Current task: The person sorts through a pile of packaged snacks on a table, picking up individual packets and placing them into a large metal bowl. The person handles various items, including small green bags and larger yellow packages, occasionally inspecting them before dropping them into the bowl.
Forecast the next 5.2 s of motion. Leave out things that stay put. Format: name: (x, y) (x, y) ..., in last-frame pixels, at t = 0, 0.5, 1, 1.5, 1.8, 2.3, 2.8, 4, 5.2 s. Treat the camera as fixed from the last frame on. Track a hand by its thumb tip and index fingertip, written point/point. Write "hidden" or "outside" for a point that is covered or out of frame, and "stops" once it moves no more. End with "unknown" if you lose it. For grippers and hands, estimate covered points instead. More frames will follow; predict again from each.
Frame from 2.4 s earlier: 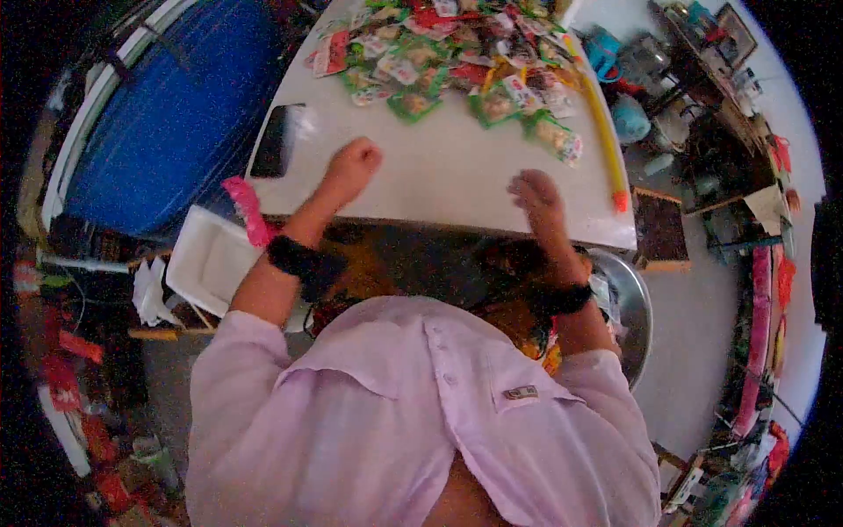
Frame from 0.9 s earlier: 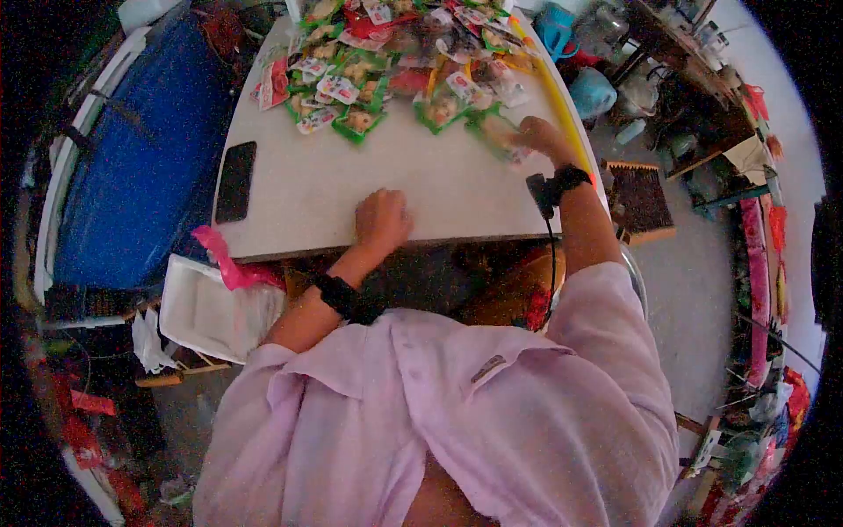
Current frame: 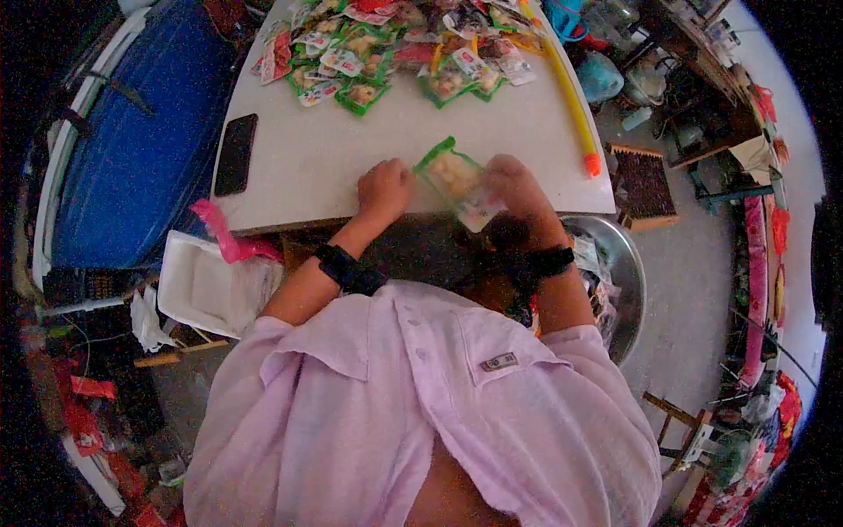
green snack packet: (457, 180) (442, 186) (427, 173) (392, 158) (396, 159) (378, 161) (365, 154) stops
green snack packet: (452, 78) (452, 78) (452, 78) (452, 78) (452, 78) (452, 78) (450, 76) (403, 219) (448, 192)
left hand: (407, 175)/(399, 174) (414, 181)/(407, 178) (415, 184)/(411, 178) (415, 187)/(416, 176) (419, 192)/(420, 182) (423, 195)/(431, 178) (414, 193)/(413, 180) (399, 188)/(419, 187) (401, 191)/(394, 192)
right hand: (484, 176)/(488, 178) (471, 179)/(471, 180) (459, 190)/(465, 183) (428, 172)/(438, 177) (440, 173)/(442, 173) (428, 175)/(434, 172) (473, 87)/(486, 74) (440, 242)/(423, 234) (462, 214)/(460, 201)

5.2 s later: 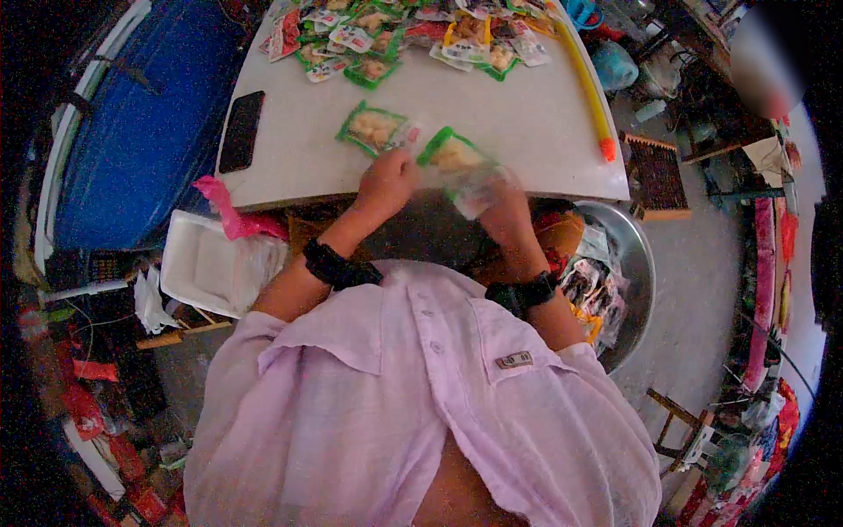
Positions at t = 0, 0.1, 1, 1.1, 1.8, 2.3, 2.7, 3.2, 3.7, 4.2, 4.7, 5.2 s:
green snack packet: (378, 130) (378, 130) (379, 126) (380, 126) (376, 125) (373, 221) (499, 283) (634, 311) (652, 311) hidden hidden hidden
green snack packet: (461, 167) (456, 169) (369, 152) (363, 150) (348, 145) (369, 240) (523, 313) (628, 317) (646, 316) hidden hidden hidden
left hand: (412, 165)/(405, 167) (411, 166)/(406, 165) (416, 188)/(408, 184) (413, 188)/(406, 186) (391, 187)/(396, 170) (330, 206)/(343, 189) (393, 239)/(406, 230) (382, 287)/(384, 283) (383, 285)/(384, 279) (358, 266)/(360, 260) (261, 269)/(257, 264) (224, 292)/(221, 289)
right hand: (475, 191)/(473, 178) (467, 191)/(467, 178) (421, 178)/(419, 170) (415, 174)/(413, 165) (451, 160)/(457, 133) (431, 230)/(438, 223) (533, 285)/(537, 279) (627, 315)/(624, 316) (655, 308)/(654, 308) (596, 245)/(595, 241) (543, 225)/(549, 213) (547, 221)/(553, 211)

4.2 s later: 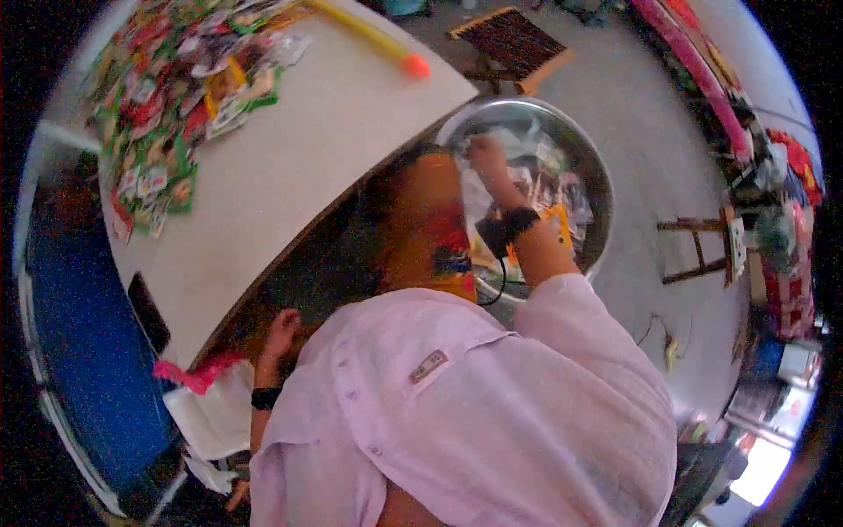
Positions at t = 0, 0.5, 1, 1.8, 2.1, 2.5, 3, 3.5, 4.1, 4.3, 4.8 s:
left hand: (297, 321)/(297, 314) (234, 377)/(230, 375) (235, 410)/(232, 410) (232, 404)/(230, 406) (220, 415)/(222, 415) (192, 431)/(195, 430) (171, 283)/(167, 287) (215, 227)/(212, 234) (222, 231)/(213, 222) stops
right hand: (473, 148)/(471, 144) (393, 178)/(391, 163) (395, 171)/(396, 157) (404, 159)/(404, 142) (396, 165)/(398, 147) (408, 159)/(408, 142) (268, 162)/(267, 155) (220, 227)/(222, 223) (215, 131)/(213, 112) (224, 111)/(206, 85) (228, 107)/(223, 92)

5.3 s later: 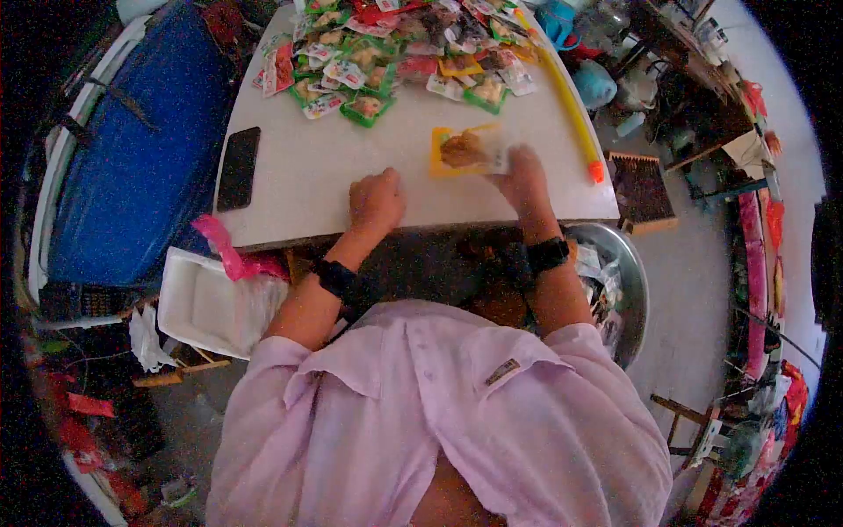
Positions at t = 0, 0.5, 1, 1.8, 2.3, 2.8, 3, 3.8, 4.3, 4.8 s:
yellow snack packet: (466, 150) (466, 159) (454, 178) (448, 184) (436, 173) (414, 174) (407, 170) (367, 152) stops
right hand: (492, 162)/(501, 152) (502, 172)/(500, 161) (500, 187)/(502, 168) (485, 191)/(483, 181) (457, 196)/(462, 198) (452, 199)/(459, 195) (437, 198)/(442, 194) (410, 186)/(414, 185) (457, 79)/(461, 67) (474, 80)/(474, 72)

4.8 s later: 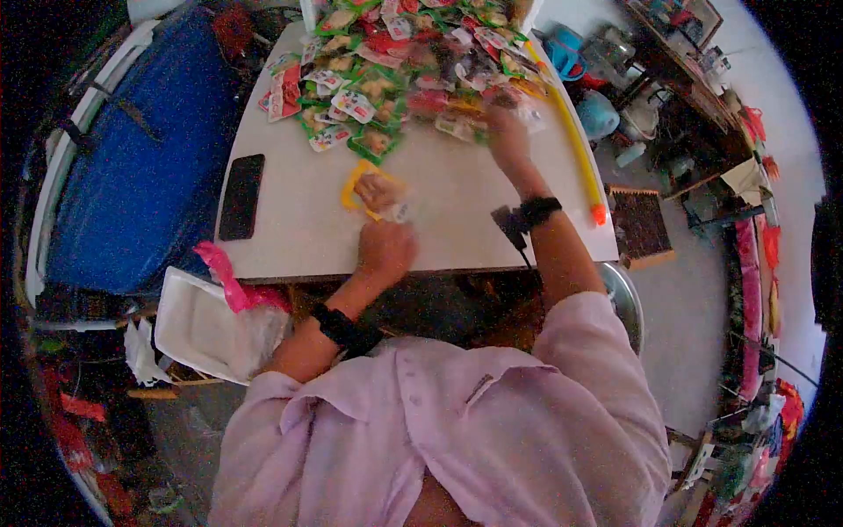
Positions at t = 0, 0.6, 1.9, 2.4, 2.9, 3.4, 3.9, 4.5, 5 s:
yellow snack packet: (474, 103) (489, 196) (473, 236) (448, 244) (388, 227) (362, 226) (351, 217) stops
left hand: (410, 240)/(405, 240) (412, 235)/(408, 223) (407, 240)/(397, 232) (400, 231)/(395, 226) (420, 239)/(412, 236) (414, 253)/(410, 249) (411, 254)/(406, 247) (418, 264)/(407, 236) (418, 263)/(408, 239)
right hand: (486, 123)/(487, 115) (516, 198)/(507, 188) (505, 246)/(502, 240) (481, 239)/(475, 238) (434, 255)/(430, 234) (421, 249)/(431, 246) (413, 251)/(415, 243) (469, 148)/(477, 137) (465, 147)/(464, 142)

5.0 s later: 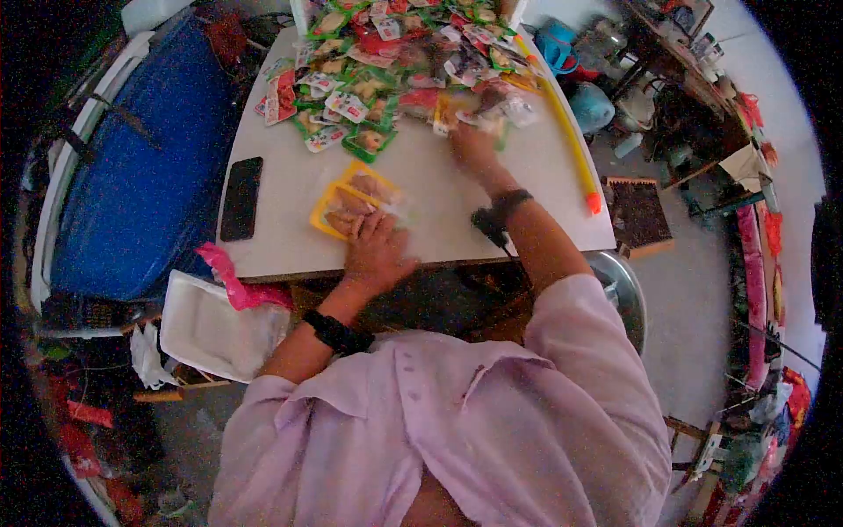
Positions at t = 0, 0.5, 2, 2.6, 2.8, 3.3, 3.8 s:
yellow snack packet: (371, 187) (371, 187) (371, 187) (371, 193) (370, 188) (373, 190) (388, 193)
yellow snack packet: (456, 116) (466, 186) (435, 212) (454, 269) (449, 283) (426, 254) (386, 230)
left hand: (414, 257)/(404, 233) (406, 253)/(398, 228) (426, 229)/(433, 216) (374, 251)/(368, 245) (384, 241)/(376, 242) (404, 251)/(399, 245) (416, 263)/(416, 249)
right hand: (458, 142)/(456, 137) (498, 199)/(502, 192) (448, 247)/(442, 223) (488, 269)/(470, 252) (484, 279)/(461, 266) (425, 273)/(421, 249) (414, 263)/(413, 260)

